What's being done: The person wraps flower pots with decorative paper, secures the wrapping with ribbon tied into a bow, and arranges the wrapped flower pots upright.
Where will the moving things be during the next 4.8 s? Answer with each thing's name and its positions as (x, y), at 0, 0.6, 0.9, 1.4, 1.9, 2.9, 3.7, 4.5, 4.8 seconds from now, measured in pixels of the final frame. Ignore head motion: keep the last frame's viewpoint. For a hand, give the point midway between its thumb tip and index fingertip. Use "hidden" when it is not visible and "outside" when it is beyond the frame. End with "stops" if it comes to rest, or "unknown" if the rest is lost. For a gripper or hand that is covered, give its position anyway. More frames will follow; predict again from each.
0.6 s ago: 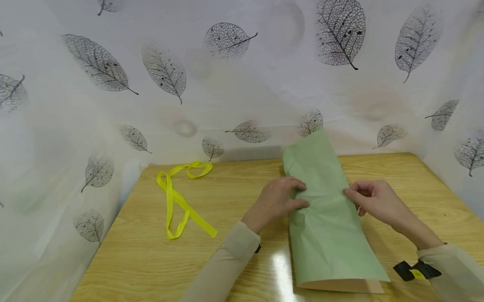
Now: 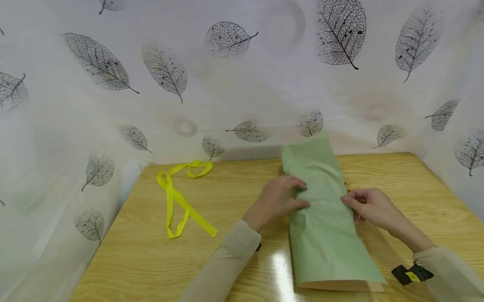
green wrapping paper: (325, 211) (326, 220) (326, 220) (319, 210) (304, 197) stops
left hand: (308, 198) (310, 198) (310, 196) (307, 196) (298, 198) (267, 188) (245, 196) (245, 208) (243, 202)
right hand: (343, 201) (324, 205) (322, 203) (319, 194) (307, 187) (302, 191) (291, 187) stops

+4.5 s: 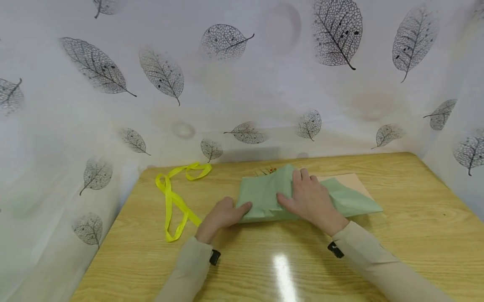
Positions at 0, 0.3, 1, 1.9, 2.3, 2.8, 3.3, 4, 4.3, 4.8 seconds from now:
left hand: (243, 210) (242, 203) (248, 196) (247, 179) (261, 208) (270, 209) (275, 207) (273, 200) (273, 196) (278, 195)

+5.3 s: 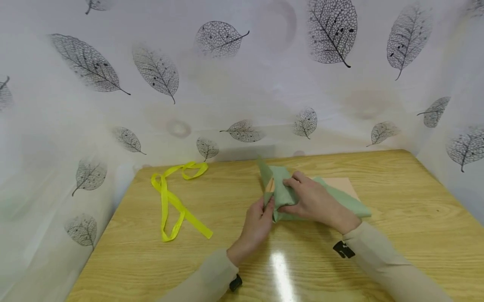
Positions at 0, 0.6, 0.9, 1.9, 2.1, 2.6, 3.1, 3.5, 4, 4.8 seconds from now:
green wrapping paper: (293, 195) (292, 196) (292, 196) (294, 196) (294, 196) (294, 197) (295, 197) (296, 198) (304, 198) (311, 198)
left hand: (276, 195) (275, 192) (276, 193) (285, 203) (287, 202) (285, 194) (286, 198) (283, 200) stops
right hand: (281, 197) (281, 195) (281, 196) (283, 198) (283, 198) (283, 197) (288, 196) (288, 197) (322, 180) (358, 207)

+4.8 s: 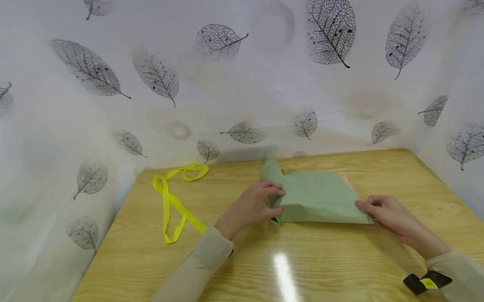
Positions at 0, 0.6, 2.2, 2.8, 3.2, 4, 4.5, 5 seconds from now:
left hand: (285, 203) (283, 202) (283, 203) (286, 202) (300, 202) (308, 198) (311, 204) (310, 207)
right hand: (359, 207) (359, 196) (313, 192) (347, 189) (347, 190) (348, 191) (347, 186) unknown

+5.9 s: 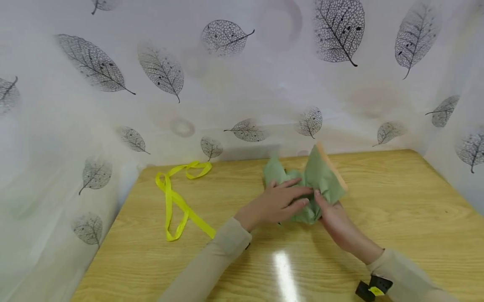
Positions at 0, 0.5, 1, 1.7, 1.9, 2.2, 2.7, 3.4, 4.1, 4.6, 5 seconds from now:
green wrapping paper: (310, 188) (300, 190) (296, 190) (286, 187) (284, 186) (282, 188) (283, 190) (285, 191) (285, 192) (286, 192) (284, 195)
left hand: (309, 195) (288, 186) (286, 193) (281, 189) (278, 184) (281, 187) (281, 190) (280, 191) (276, 203) (280, 205) (275, 209)
right hand: (313, 188) (307, 190) (300, 193) (290, 190) (289, 192) (287, 195) (292, 188) (293, 193) (295, 195) (296, 194) (292, 201)

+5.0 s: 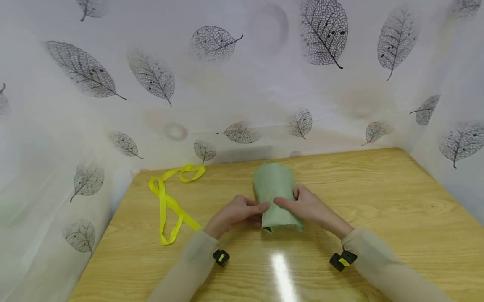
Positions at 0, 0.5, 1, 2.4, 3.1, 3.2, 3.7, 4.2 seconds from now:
yellow ribbon: (166, 199) (166, 199) (166, 199) (166, 199) (166, 198) (166, 198) (167, 191) (189, 182)
left hand: (268, 209) (265, 218) (264, 219) (253, 213) (194, 229) (194, 226) (213, 182) (261, 140)

